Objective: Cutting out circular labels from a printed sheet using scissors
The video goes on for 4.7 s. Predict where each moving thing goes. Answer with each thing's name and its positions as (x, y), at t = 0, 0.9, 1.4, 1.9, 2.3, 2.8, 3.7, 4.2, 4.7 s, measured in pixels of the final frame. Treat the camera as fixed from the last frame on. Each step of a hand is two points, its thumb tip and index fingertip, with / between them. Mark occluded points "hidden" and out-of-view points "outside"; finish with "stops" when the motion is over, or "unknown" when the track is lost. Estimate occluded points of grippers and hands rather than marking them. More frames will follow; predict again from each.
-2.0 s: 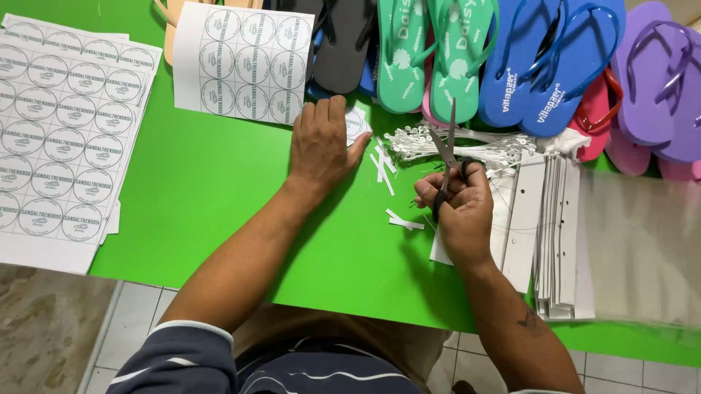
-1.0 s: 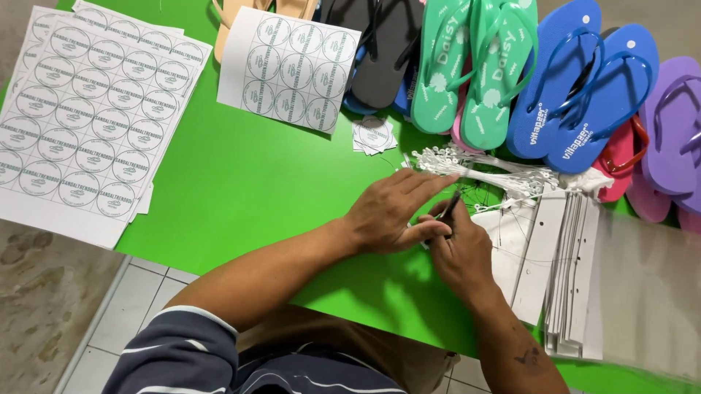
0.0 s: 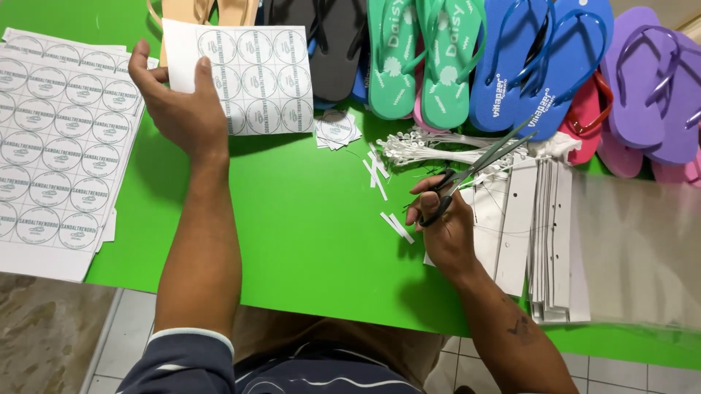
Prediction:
black-handled scissors: (462, 177) (509, 177) (503, 163) (519, 166) (511, 165) (507, 165) (409, 194) stops
small printed label sheet: (241, 79) (401, 152) (405, 159) (408, 174) (407, 169) (368, 96) (363, 96) (364, 98) (367, 101)
left hand: (202, 64)/(143, 48) (379, 141)/(367, 129) (377, 140)/(375, 142) (391, 170)/(385, 166) (372, 139)/(373, 136) (358, 113)/(348, 109) (348, 105)/(334, 105) (347, 107)/(335, 106) (350, 110)/(337, 109)
right hand: (428, 194)/(416, 195) (441, 175)/(480, 174) (460, 165)/(498, 170) (473, 163)/(508, 168) (462, 166)/(507, 167) (495, 170)/(449, 165) (405, 216)/(395, 232) stops

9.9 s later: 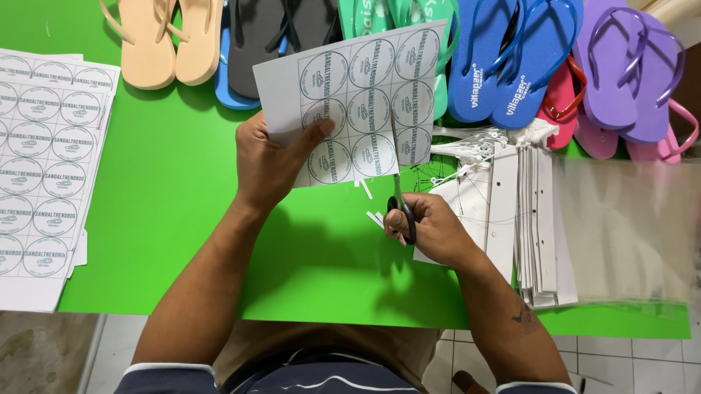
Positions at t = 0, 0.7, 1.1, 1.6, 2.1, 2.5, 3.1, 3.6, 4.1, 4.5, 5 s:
black-handled scissors: (398, 185) (398, 185) (401, 189) (401, 188) (405, 187) (405, 187) (405, 196) (408, 202) stops
small printed label sheet: (350, 105) (350, 105) (357, 111) (356, 111) (361, 121) (361, 121) (356, 123) (361, 129) stops
left hand: (335, 118)/(323, 110) (333, 122)/(322, 114) (342, 128)/(331, 125) (342, 126)/(329, 125) (347, 131)/(335, 131) (348, 132)/(336, 130) (339, 117)/(328, 133) (344, 121)/(337, 135) (346, 124)/(337, 143) (347, 127)/(335, 150) (348, 126)/(334, 155)

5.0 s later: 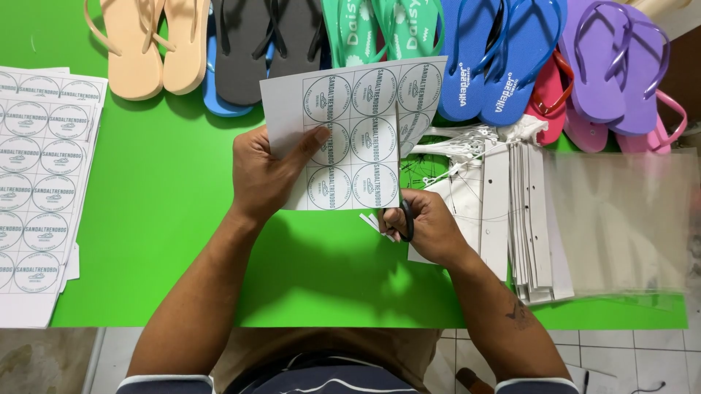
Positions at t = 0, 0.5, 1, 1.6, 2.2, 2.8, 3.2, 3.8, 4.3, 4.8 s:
black-handled scissors: (403, 204) (404, 203) (401, 205) (402, 210) (403, 209) (404, 205) (406, 196) (408, 192) stops
small printed label sheet: (349, 137) (351, 139) (346, 141) (346, 146) (348, 146) (351, 154) (349, 161) (348, 163) stops
left hand: (335, 130)/(322, 159) (337, 130)/(324, 156) (335, 128)/(322, 144) (337, 135)/(331, 139) (339, 134)/(331, 148) (346, 140)/(338, 153) (351, 146)/(340, 161) (352, 148)/(342, 163) (357, 147)/(340, 168) (359, 150)/(341, 172)
right hand: (383, 209)/(387, 223) (385, 208)/(388, 222) (377, 212)/(382, 222) (379, 218)/(384, 221) (381, 220)/(385, 222) (377, 212)/(385, 224) (381, 205)/(382, 214) (383, 204)/(378, 209) (383, 206)/(379, 211) (383, 199)/(385, 212)

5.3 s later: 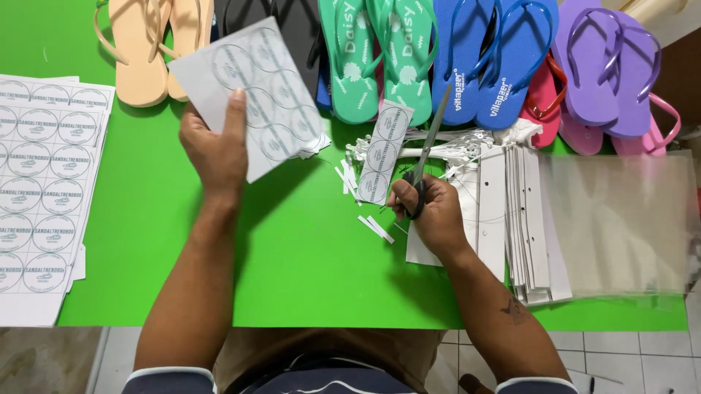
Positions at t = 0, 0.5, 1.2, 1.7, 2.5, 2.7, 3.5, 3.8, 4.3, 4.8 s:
black-handled scissors: (419, 171) (455, 156) (450, 150) (459, 163) (446, 163) (444, 164) (488, 155) (489, 151) (391, 187) (369, 209)
small printed label sheet: (250, 98) (213, 100) stops
strip of three circular labels: (384, 152) (384, 152) (384, 152) (382, 141) (357, 141) (355, 142) (367, 152) (359, 146) (303, 116) (329, 133)
left hand: (247, 91)/(233, 103) (200, 84)/(146, 77) (373, 169)/(357, 175) (372, 156)/(367, 158) (351, 133)/(350, 143) (338, 125)/(335, 133) (376, 167)/(367, 173) (368, 159)/(364, 162) (317, 124)/(317, 125) (341, 157)/(332, 144)
right hand: (394, 181)/(398, 201) (428, 157)/(419, 178) (420, 154)/(418, 171) (399, 179)/(427, 166) (391, 184)/(420, 167) (389, 185)/(418, 167) (426, 164)/(455, 155) (426, 159)/(441, 155) (388, 213)/(371, 232) (364, 239)/(366, 251)

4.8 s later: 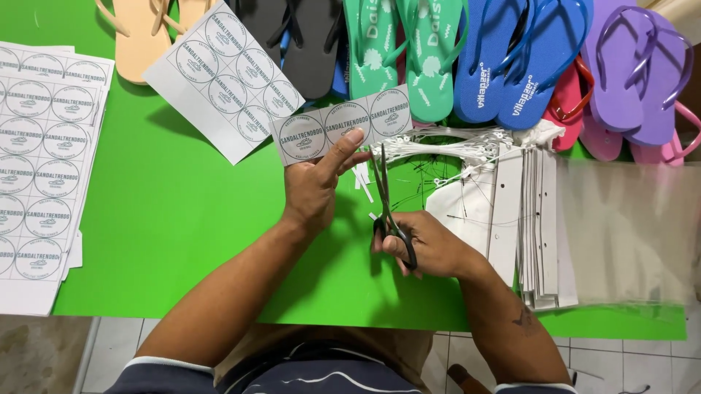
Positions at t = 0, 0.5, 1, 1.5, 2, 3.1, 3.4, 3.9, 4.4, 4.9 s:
strip of three circular labels: (345, 125) (354, 135) (358, 140) (359, 141) (361, 141) (357, 141) (356, 141) (355, 143) (359, 147) (363, 149)
left hand: (357, 151)/(347, 136) (371, 146)/(365, 137) (379, 147)/(372, 135) (378, 147)/(372, 136) (380, 148)/(373, 136) (375, 148)/(372, 136) (376, 147)/(372, 136) (374, 144)/(369, 139) (378, 146)/(374, 143) (384, 149)/(379, 148)
right hand: (380, 240)/(379, 251) (374, 231)/(375, 241) (374, 226)/(380, 240) stops

